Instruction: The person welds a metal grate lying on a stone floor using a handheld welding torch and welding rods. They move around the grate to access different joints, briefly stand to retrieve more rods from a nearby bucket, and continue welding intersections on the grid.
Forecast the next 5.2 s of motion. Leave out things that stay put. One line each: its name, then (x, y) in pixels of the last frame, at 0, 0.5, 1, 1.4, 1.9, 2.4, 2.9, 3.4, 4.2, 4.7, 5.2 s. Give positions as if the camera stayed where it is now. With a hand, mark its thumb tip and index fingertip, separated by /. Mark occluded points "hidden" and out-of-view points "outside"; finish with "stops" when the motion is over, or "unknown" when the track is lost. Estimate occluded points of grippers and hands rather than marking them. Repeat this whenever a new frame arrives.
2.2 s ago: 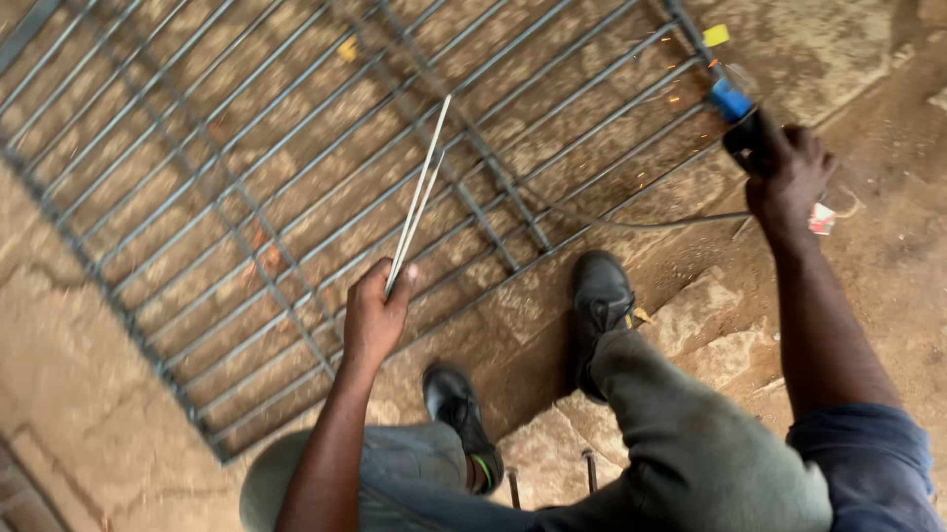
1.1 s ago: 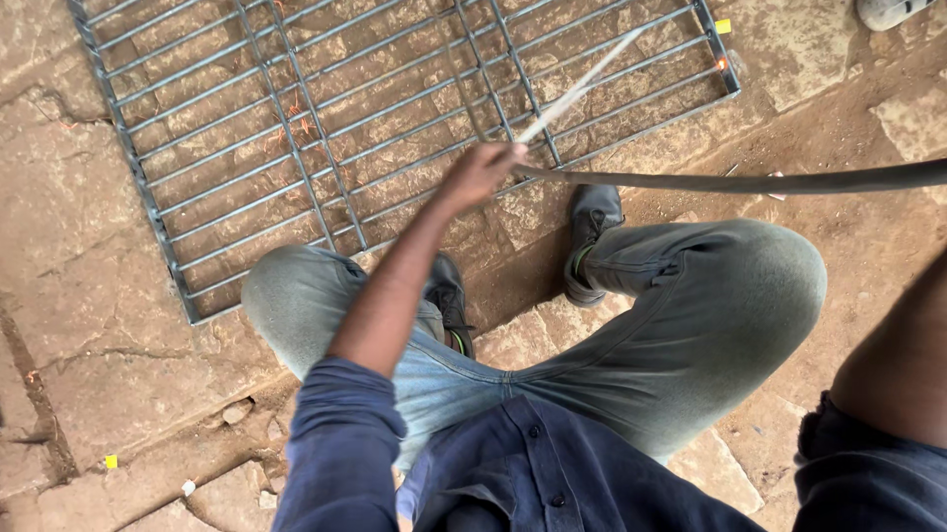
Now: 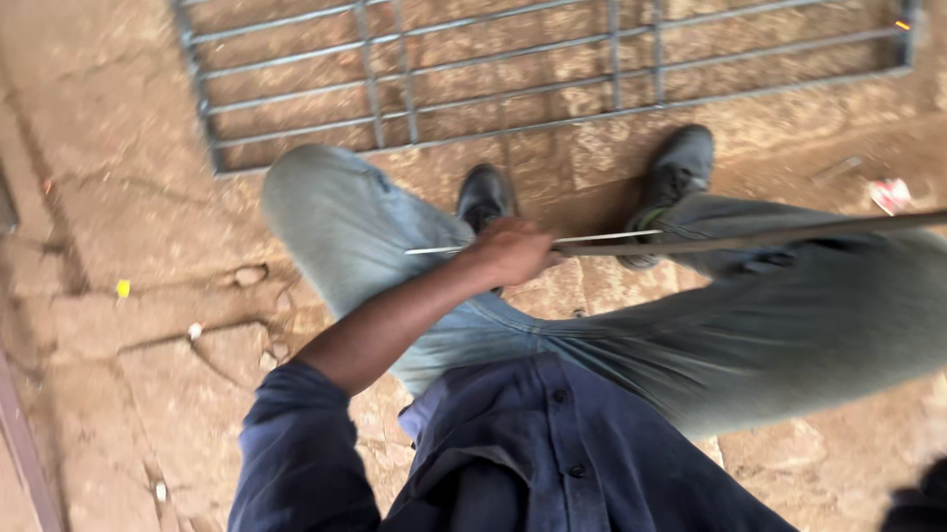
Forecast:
black and blue welding electrode holder with cable: hidden hidden hidden (763, 79) (715, 83) (708, 94) (705, 98) stops
light gray welding rod: (533, 242) (550, 218) (556, 51) outside (515, 23) (510, 31) stops
left hand: (563, 258)/(539, 253) (555, 228)/(563, 210) (547, 69)/(554, 51) outside (521, 29)/(542, 7) (523, 40)/(543, 15) (527, 45)/(542, 25) (534, 45)/(545, 26) (531, 46)/(541, 31) (523, 38)/(546, 24) (527, 45)/(545, 24)

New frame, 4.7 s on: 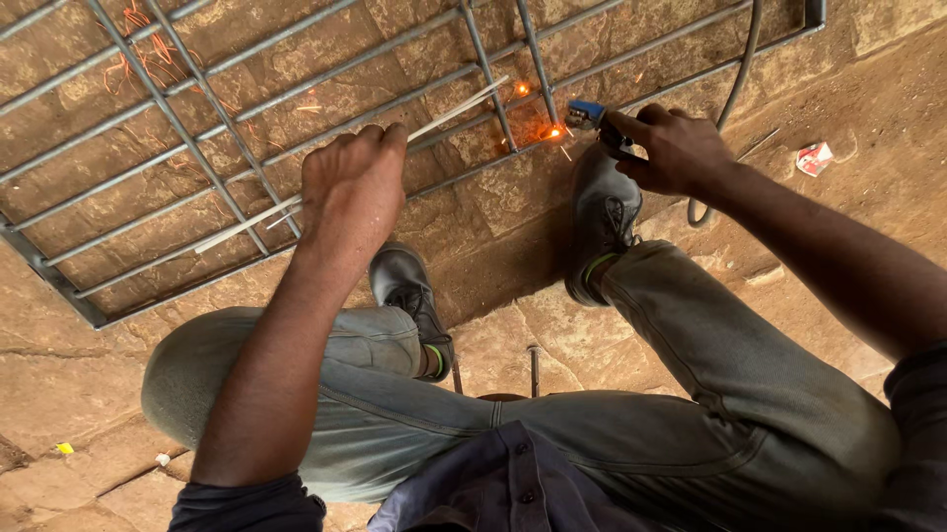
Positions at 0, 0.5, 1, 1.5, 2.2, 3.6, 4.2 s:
black and blue welding electrode holder with cable: (611, 130) (610, 134) (613, 132) (611, 133) (555, 148) stops
left hand: (368, 162)/(390, 130) (376, 168)/(389, 131) (383, 168)/(390, 136) (380, 167)/(389, 136) (369, 171)/(384, 143) stops
right hand: (619, 163)/(609, 118) (612, 163)/(604, 132) (611, 164)/(606, 137) (616, 171)/(607, 137) (567, 183)/(549, 132) (566, 179)/(544, 127) (568, 185)/(554, 138)

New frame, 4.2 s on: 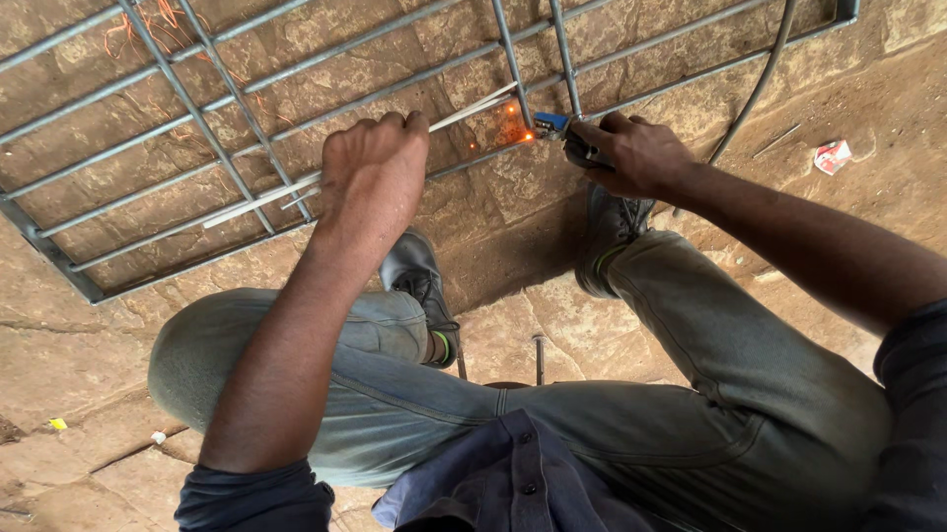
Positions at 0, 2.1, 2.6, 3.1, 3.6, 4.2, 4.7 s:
black and blue welding electrode holder with cable: (577, 139) hidden hidden hidden (345, 226) stops
light gray welding rod: (361, 155) (373, 153) (201, 311) (100, 350) (30, 377) (28, 390) (34, 386)
left hand: (389, 153)/(408, 123) (414, 156)/(419, 125) (266, 289)/(259, 260) unknown

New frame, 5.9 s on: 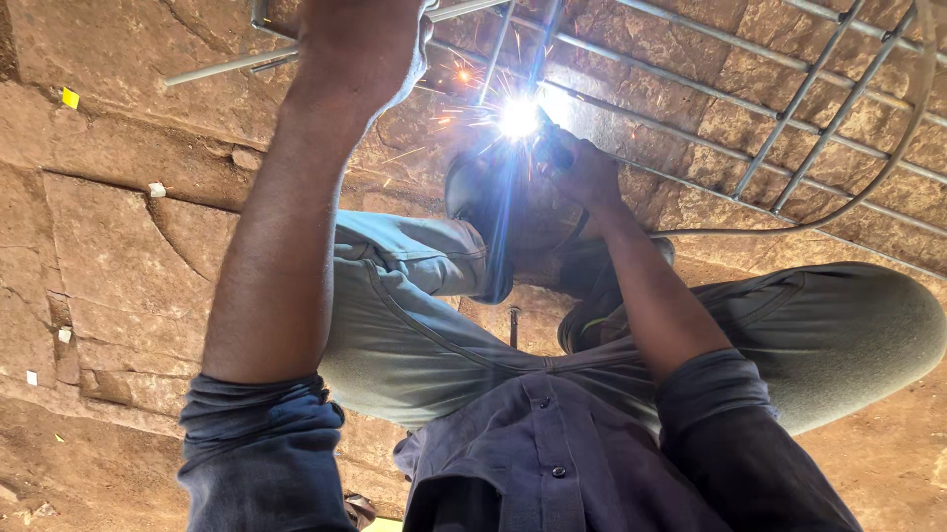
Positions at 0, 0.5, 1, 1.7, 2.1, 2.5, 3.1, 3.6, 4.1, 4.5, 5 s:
black and blue welding electrode holder with cable: (552, 143) (551, 140) (549, 146) (545, 143) (545, 144) (577, 125) (603, 114) (633, 159) (615, 160) (632, 155) (633, 154)
light gray welding rod: (340, 40) (332, 40) (326, 43) (326, 41) (380, 44) (373, 24) outside outside (439, 15) outside (426, 3)
light gray welding rod: hidden hidden hidden hidden hidden hidden outside outside (473, 37) (453, 11) (434, 28)
left hand: (406, 18)/(402, 8) (412, 29)/(407, 20) (405, 38)/(399, 34) (408, 33)/(408, 30) (424, 24)/(428, 21) (413, 18)/(416, 5) outside outside (477, 38)/(448, 31) (469, 4)/(435, 16) (462, 25)/(430, 22)
right hand: (544, 168)/(557, 127) (543, 163)/(556, 126) (537, 167)/(550, 127) (535, 170)/(551, 129) (535, 170)/(549, 130) (593, 114)/(578, 111) (585, 132)/(591, 103) (674, 140)/(606, 151) (665, 138)/(595, 163) (671, 146)/(611, 166) (663, 144)/(620, 144)

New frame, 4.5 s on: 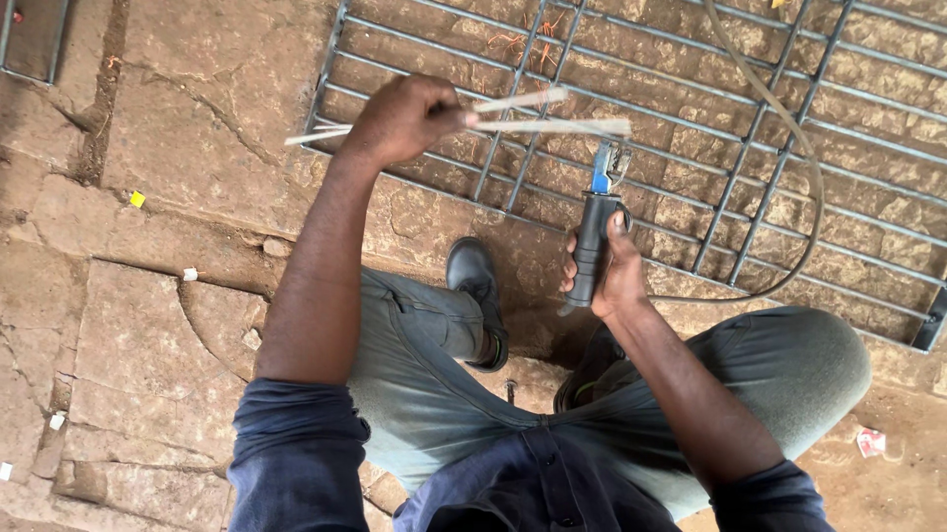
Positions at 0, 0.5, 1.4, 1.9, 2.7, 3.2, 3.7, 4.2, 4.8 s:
black and blue welding electrode holder with cable: (596, 225) (597, 223) (602, 214) (593, 219) (587, 221) (594, 218) (598, 211) (589, 210) (681, 206)
light gray welding rod: (441, 112) (445, 120) (373, 58) (429, 74) (439, 69) (479, 52) (501, 36) (548, 3) (514, 51)
light gray welding rod: (462, 127) (450, 135) (448, 59) (485, 88) (479, 88) (471, 82) (449, 75) (455, 71) (740, 50)
left hand: (473, 123)/(449, 130) (469, 132)/(447, 132) (427, 40)/(421, 48) (492, 92)/(487, 83) (496, 101)/(490, 92) (509, 106)/(506, 95) (516, 111)/(513, 104) (519, 106)/(516, 100) (527, 29)/(520, 38)
right hand: (623, 215)/(582, 235) (617, 213)/(587, 218) (626, 208)/(584, 225) (620, 216)/(575, 232) (615, 219)/(572, 231) (607, 216)/(578, 230) (592, 217)/(587, 222) (575, 224)/(574, 221) (720, 191)/(675, 193)

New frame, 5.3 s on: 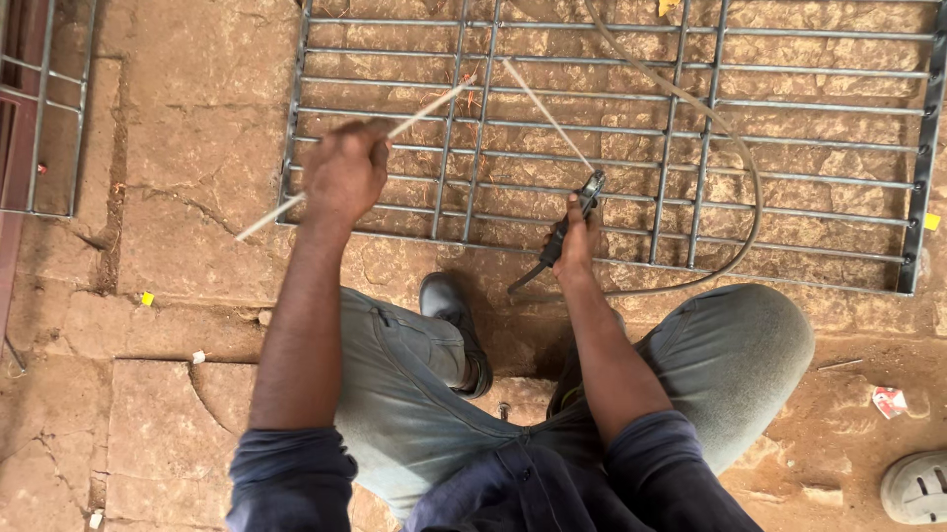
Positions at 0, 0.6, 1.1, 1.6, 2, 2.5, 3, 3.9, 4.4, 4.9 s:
black and blue welding electrode holder with cable: (574, 216) (567, 205) (564, 206) (562, 208) (561, 208) (558, 209) (557, 213) (556, 214) (557, 213) (527, 268)
light gray welding rod: (358, 157) (365, 183) (365, 184) (365, 185) (365, 184) (364, 184) (366, 184) (365, 185) (373, 178) (365, 173)
light gray welding rod: (549, 117) (539, 123) (536, 124) (540, 130) (537, 128) (537, 130) (535, 132) (533, 133) (564, 102) (496, 168)
left hand: (383, 142)/(392, 129) (388, 177)/(414, 161) (389, 179)/(415, 163) (388, 182)/(413, 165) (393, 183)/(412, 165) (393, 188)/(415, 168) (394, 185)/(414, 167) (392, 183)/(414, 167) (387, 173)/(419, 159) (383, 171)/(410, 150)
right hand: (573, 196)/(571, 205) (555, 194)/(571, 197) (555, 191)/(564, 200) (555, 191)/(561, 198) (552, 191)/(565, 198) (547, 194)/(559, 200) (550, 196)/(561, 204) (553, 194)/(552, 207) (555, 196)/(562, 199) (511, 244)/(518, 252)

